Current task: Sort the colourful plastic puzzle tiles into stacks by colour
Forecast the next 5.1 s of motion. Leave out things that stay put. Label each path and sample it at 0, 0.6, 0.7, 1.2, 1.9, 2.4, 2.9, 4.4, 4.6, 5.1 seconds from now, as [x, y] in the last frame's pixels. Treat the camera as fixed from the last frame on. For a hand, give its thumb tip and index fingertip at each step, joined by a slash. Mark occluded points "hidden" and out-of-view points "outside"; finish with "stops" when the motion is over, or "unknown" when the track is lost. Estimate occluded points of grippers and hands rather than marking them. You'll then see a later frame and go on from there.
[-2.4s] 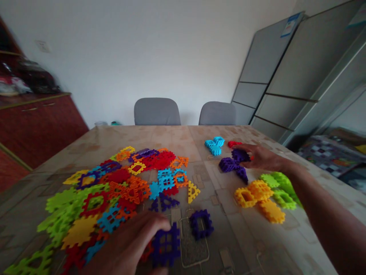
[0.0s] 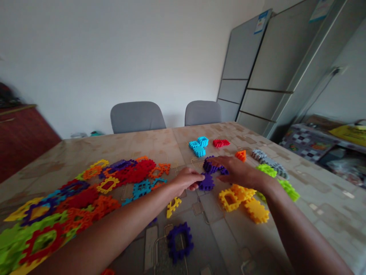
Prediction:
purple solid tile stack: [206, 183] [204, 182] [206, 182] [212, 183] [215, 180] stops
purple square frame tile: [180, 242] [180, 242] [180, 242] [180, 242] [180, 242] [180, 242] [180, 242] [180, 242] [179, 240] [176, 234]
red solid tile: [82, 199] [82, 199] [82, 199] [82, 199] [82, 199] [82, 199] [82, 199] [97, 204] [97, 205] [82, 206]
left hand: [204, 175]/[202, 176] [208, 184]/[206, 172] [210, 183]/[207, 172] [213, 185]/[209, 175] [216, 182]/[212, 177] [218, 182]/[214, 177] [134, 195]/[139, 191] [81, 209]/[93, 196] [88, 213]/[98, 194] [67, 207]/[82, 191]
right hand: [218, 178]/[204, 163] [221, 169]/[210, 161] [221, 168]/[210, 159] [223, 165]/[213, 154] [223, 164]/[213, 154] [224, 163]/[216, 154] [217, 171]/[206, 165] [150, 208]/[142, 199] [141, 223]/[127, 214] outside/[168, 273]

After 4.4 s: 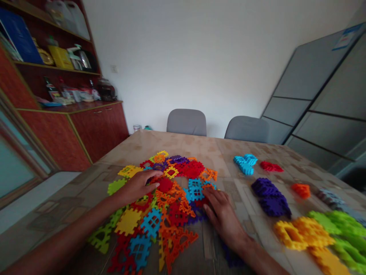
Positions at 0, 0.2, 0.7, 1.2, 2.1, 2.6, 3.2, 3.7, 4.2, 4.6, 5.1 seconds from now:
purple square frame tile: [232, 256] [231, 251] [231, 240] [221, 206] [227, 220] stops
red solid tile: [165, 184] [164, 185] [163, 181] [184, 256] [187, 268] [199, 265] [214, 260] [224, 265] [230, 266] [229, 265] [228, 269]
red window tile: hidden hidden hidden hidden [178, 216] [178, 216] [176, 216] [170, 228] [165, 213] [176, 247] [193, 263]
left hand: [159, 184]/[163, 177] [162, 189]/[166, 177] [160, 179]/[164, 171] [182, 248]/[192, 243] [156, 197]/[162, 195] [148, 205]/[157, 200] [173, 229]/[183, 203] [164, 236]/[175, 211] [166, 224]/[168, 207] [171, 267]/[181, 237] unknown
right hand: [207, 205]/[200, 194] [201, 214]/[191, 201] outside/[223, 272] [219, 239]/[216, 232] outside/[186, 235] outside/[187, 244] outside/[208, 250] outside/[217, 254] [230, 257]/[215, 236] [225, 263]/[214, 240] outside/[216, 248]

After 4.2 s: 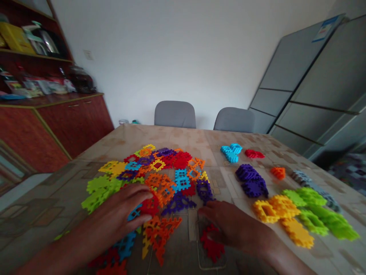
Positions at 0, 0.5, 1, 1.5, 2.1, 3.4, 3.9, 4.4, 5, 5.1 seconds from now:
red solid tile: [213, 244] [212, 244] [212, 247] [184, 208] stops
red window tile: [149, 205] [161, 235] [177, 247] [195, 261] [195, 259] [201, 252] [202, 251] [205, 244] stops
red square frame tile: [126, 194] [126, 194] [126, 194] [126, 194] [127, 193] outside outside [177, 268] [177, 262] [177, 262]
left hand: [150, 215]/[153, 199] [156, 253]/[166, 226] unknown
right hand: [212, 237]/[200, 220] [207, 243]/[198, 224] [217, 272]/[200, 231] [197, 222]/[180, 197] outside/[186, 250] [214, 274]/[192, 250] [216, 270]/[193, 241] [217, 251]/[200, 229] [193, 178]/[182, 177] [186, 167]/[180, 163]

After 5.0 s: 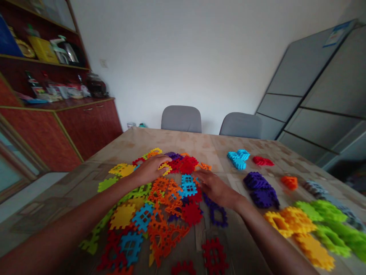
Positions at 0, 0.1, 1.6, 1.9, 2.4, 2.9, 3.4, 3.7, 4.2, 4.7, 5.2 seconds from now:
red window tile: hidden hidden [183, 169] [182, 170] [214, 237] [215, 255] [218, 260] [218, 260] [219, 261] [219, 261] [222, 260]
red window tile: hidden hidden hidden hidden [169, 173] [168, 172] [170, 173] [175, 184] [181, 263] outside [206, 269]
left hand: [170, 167]/[172, 162] [175, 161]/[176, 154] [168, 175]/[174, 170] [167, 175]/[174, 170] [167, 176]/[173, 171] [166, 174]/[172, 170] [168, 178]/[174, 166] [169, 191]/[184, 170] [170, 273]/[204, 249] outside/[198, 253] outside/[217, 242]
right hand: [200, 184]/[189, 183] [193, 172]/[187, 168] [183, 172]/[187, 168] [182, 172]/[186, 167] [221, 260]/[201, 217] outside/[203, 235] outside/[203, 237] outside/[203, 237] outside/[206, 243] outside/[205, 237] [236, 250]/[220, 218]

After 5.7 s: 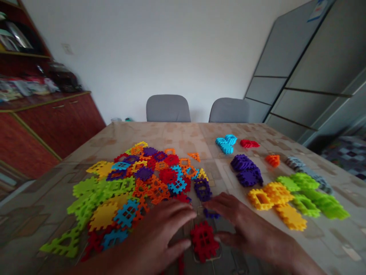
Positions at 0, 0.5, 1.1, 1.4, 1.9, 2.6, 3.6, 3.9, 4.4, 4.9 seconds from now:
red window tile: [172, 160] [172, 159] [171, 160] [170, 159] [187, 190] [200, 206] [204, 239] [204, 241] stops
left hand: [186, 243]/[197, 215] [176, 162]/[176, 157] [175, 165]/[178, 158] [172, 163]/[176, 153] [185, 198]/[194, 170] [182, 224]/[197, 189] [165, 189]/[172, 179] [165, 189]/[172, 179] [162, 181]/[168, 172] [168, 180]/[178, 167]
right hand: [215, 239]/[201, 210] [208, 239]/[194, 216] [210, 225]/[197, 214] [212, 219]/[201, 208] [210, 212]/[202, 196] [206, 206]/[203, 201] [211, 259]/[192, 227] [208, 265]/[190, 225] [212, 266]/[189, 227] [214, 268]/[189, 231]

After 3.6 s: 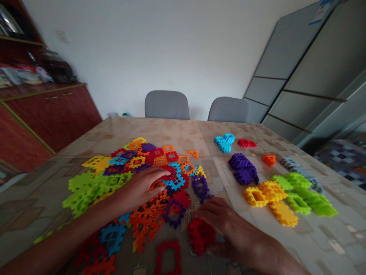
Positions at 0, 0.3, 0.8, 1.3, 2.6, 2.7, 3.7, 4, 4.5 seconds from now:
red window tile: [201, 234] [201, 235] [202, 236] [202, 237] [201, 244] stops
red square frame tile: hidden hidden hidden hidden [138, 250] [137, 250] [166, 257] [168, 258] [167, 260]
left hand: [163, 185]/[170, 175] [163, 185]/[170, 175] [161, 177]/[167, 168] [166, 176]/[176, 163] [129, 261]/[160, 228] [130, 260]/[160, 229] outside/[183, 228] outside/[181, 232] [164, 185]/[175, 173]
right hand: [207, 252]/[190, 222] [204, 258]/[187, 220] [208, 259]/[187, 222] [210, 260]/[187, 226] [213, 258]/[192, 217] [214, 256]/[192, 216] [210, 264]/[188, 231] [213, 260]/[183, 228] [202, 273]/[185, 225]

